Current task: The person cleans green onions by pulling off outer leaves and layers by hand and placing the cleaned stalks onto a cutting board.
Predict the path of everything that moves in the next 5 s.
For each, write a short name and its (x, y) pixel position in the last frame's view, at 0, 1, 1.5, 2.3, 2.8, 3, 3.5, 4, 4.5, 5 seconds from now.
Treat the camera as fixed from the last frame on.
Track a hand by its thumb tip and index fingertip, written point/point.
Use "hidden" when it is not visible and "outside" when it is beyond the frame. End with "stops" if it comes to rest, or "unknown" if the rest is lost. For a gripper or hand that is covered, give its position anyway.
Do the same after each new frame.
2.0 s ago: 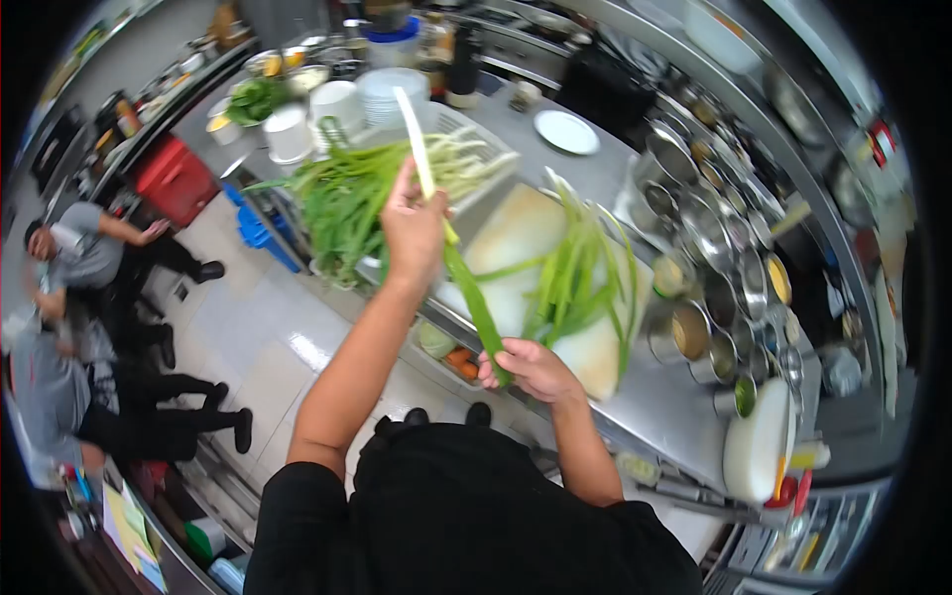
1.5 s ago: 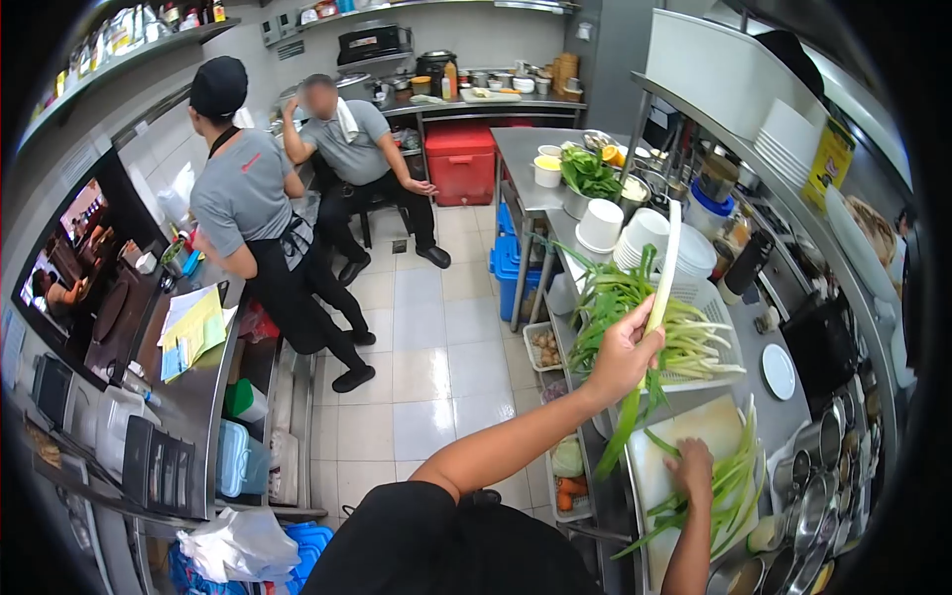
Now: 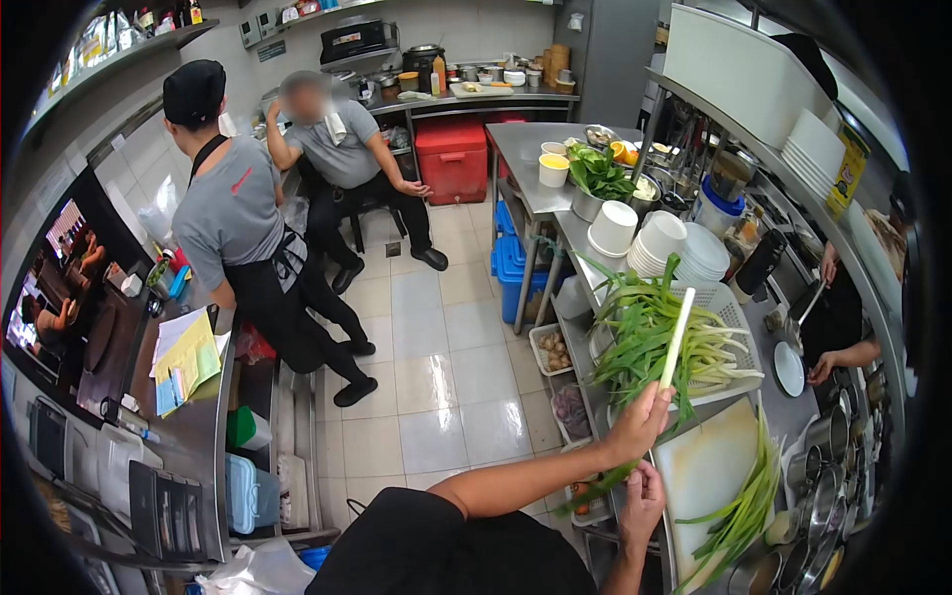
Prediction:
green onion with long white stalk: (657, 405) (710, 452) (734, 485) (740, 467) (743, 442) (735, 455) (689, 451) (671, 451) (667, 445) (660, 440)
left hand: (669, 396)/(674, 395) (729, 453)/(731, 416) (755, 480)/(760, 455) (761, 444)/(772, 450) (754, 445)/(754, 431) (755, 451)/(760, 416) (709, 451)/(712, 420) (690, 448)/(695, 418) (680, 440)/(687, 413) (672, 434)/(678, 415)
right hand: (635, 473)/(635, 460) (667, 524)/(663, 517) (692, 589)/(681, 591) (688, 572)/(684, 566) (699, 573)/(701, 568) (698, 570)/(699, 566) (685, 546)/(695, 532) (707, 542)/(706, 541) (713, 543)/(696, 543) (695, 525)/(684, 529)

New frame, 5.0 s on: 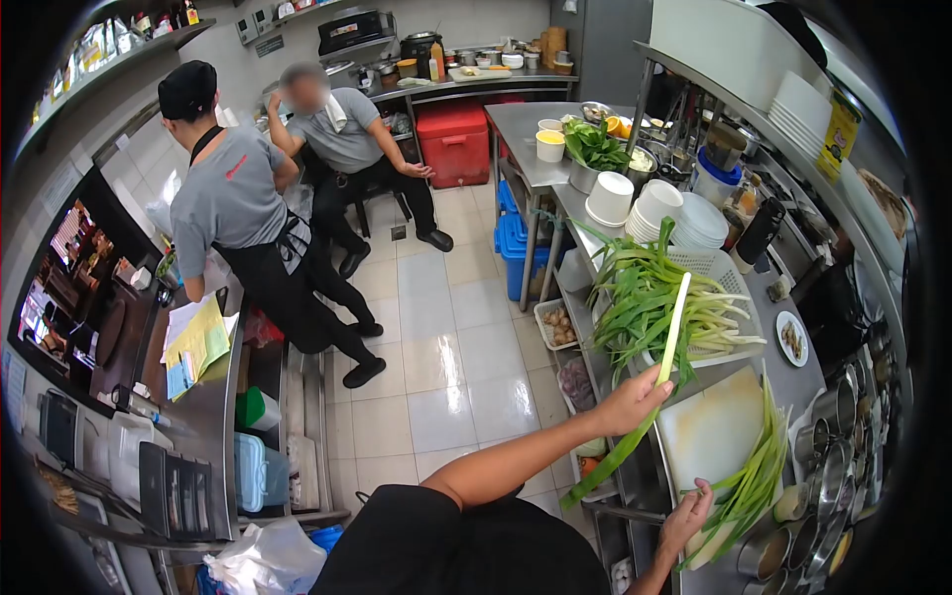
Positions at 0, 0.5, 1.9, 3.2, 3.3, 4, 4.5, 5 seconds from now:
green onion with long white stalk: (657, 396) (661, 401) (664, 432) (660, 442) (660, 441) (656, 444) stops
left hand: (670, 388)/(675, 370) (673, 392)/(673, 389) (678, 420)/(679, 412) (673, 440)/(678, 422) (671, 443)/(676, 425) (671, 442)/(670, 434) (666, 436)/(663, 439) (661, 435)/(664, 433)
right hand: (700, 491)/(689, 495) (681, 491)/(682, 503) (665, 477)/(686, 461) (666, 469)/(681, 470) (667, 469)/(681, 472) (671, 467)/(682, 471) stops

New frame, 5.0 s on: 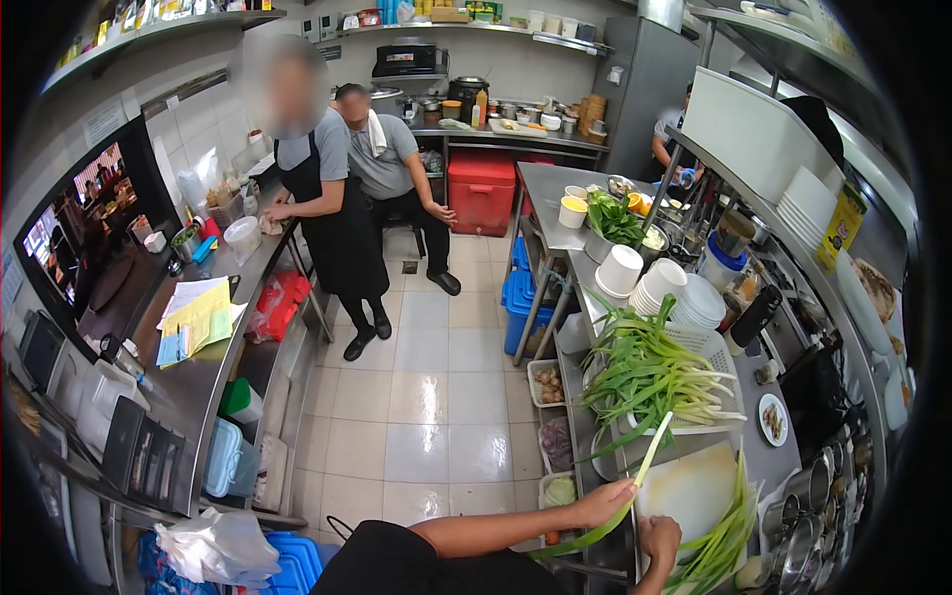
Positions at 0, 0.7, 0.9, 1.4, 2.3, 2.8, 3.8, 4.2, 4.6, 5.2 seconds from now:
green onion with long white stalk: (626, 497) (627, 500) (626, 500) (627, 499) (628, 500) (617, 487) (445, 266) (440, 214) (433, 206) (435, 204)
left hand: (635, 488)/(637, 489) (635, 494)/(636, 492) (635, 494)/(639, 491) (636, 494)/(633, 496) (636, 499)/(639, 497) (618, 494)/(626, 475) (448, 272)/(447, 265) (442, 214)/(440, 217) (438, 200)/(432, 201) (441, 203)/(433, 204)
right hand: (643, 520)/(650, 528) (643, 521)/(650, 528) (642, 522)/(650, 528) (642, 522)/(651, 527) (638, 527)/(651, 524) (648, 525)/(656, 519) (460, 304)/(466, 306) (450, 244)/(448, 243) (442, 209)/(434, 216) (444, 209)/(440, 215)

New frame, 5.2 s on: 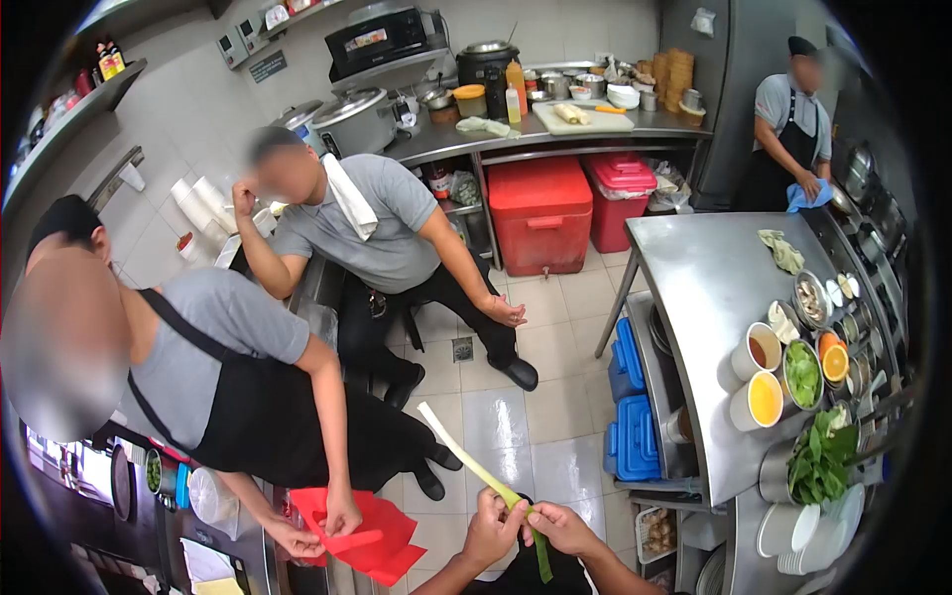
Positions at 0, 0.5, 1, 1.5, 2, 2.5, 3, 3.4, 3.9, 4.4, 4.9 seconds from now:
green onion with long white stalk: (509, 497) outside outside outside outside outside outside outside outside outside outside
left hand: (523, 506)/(502, 493) outside outside outside outside outside outside outside outside outside outside
right hand: (530, 517)/(523, 525) outside outside outside outside outside outside outside outside outside outside

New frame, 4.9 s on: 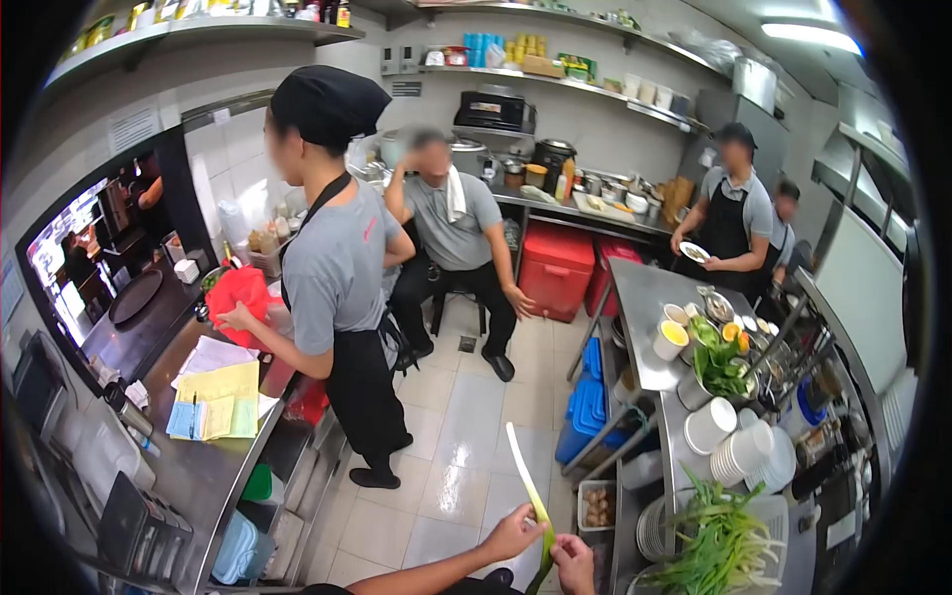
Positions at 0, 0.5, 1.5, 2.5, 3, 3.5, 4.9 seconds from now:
green onion with long white stalk: (541, 515) (515, 538) (528, 577) (532, 580) (538, 582) (552, 591) outside
left hand: (547, 525)/(542, 514) (527, 549)/(522, 535) (539, 589)/(538, 570) (541, 594)/(542, 573) outside/(547, 576) outside/(560, 587) outside/(568, 593)
right hand: (553, 543)/(553, 538) (528, 571)/(529, 563) outside outside outside outside outside

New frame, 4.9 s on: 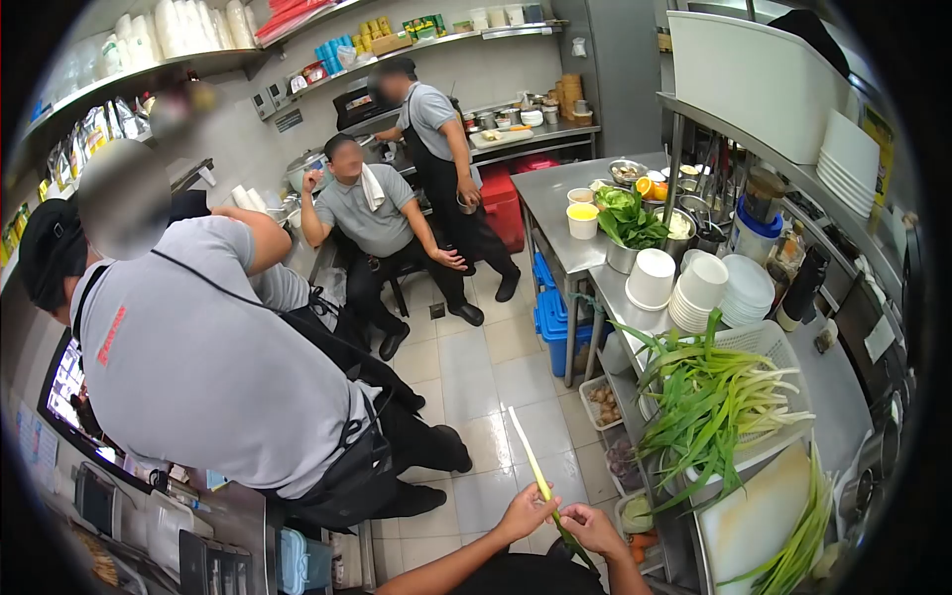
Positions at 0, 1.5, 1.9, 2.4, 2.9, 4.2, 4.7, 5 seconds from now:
green onion with long white stalk: (547, 494) (537, 498) (542, 502) (547, 500) (540, 495) (545, 481) (529, 505) (557, 493)
left hand: (560, 500)/(553, 487) (550, 503)/(544, 503) (550, 499)/(546, 503) (556, 498)/(551, 502) (549, 493)/(545, 496) (551, 513)/(546, 486) (534, 532)/(532, 511) (539, 526)/(537, 514)
right hand: (562, 521)/(561, 517) (555, 526)/(553, 519) (563, 528)/(557, 520) (568, 525)/(562, 519) (563, 523)/(560, 518) (535, 493)/(535, 496) (517, 518)/(522, 516) (547, 494)/(551, 490)

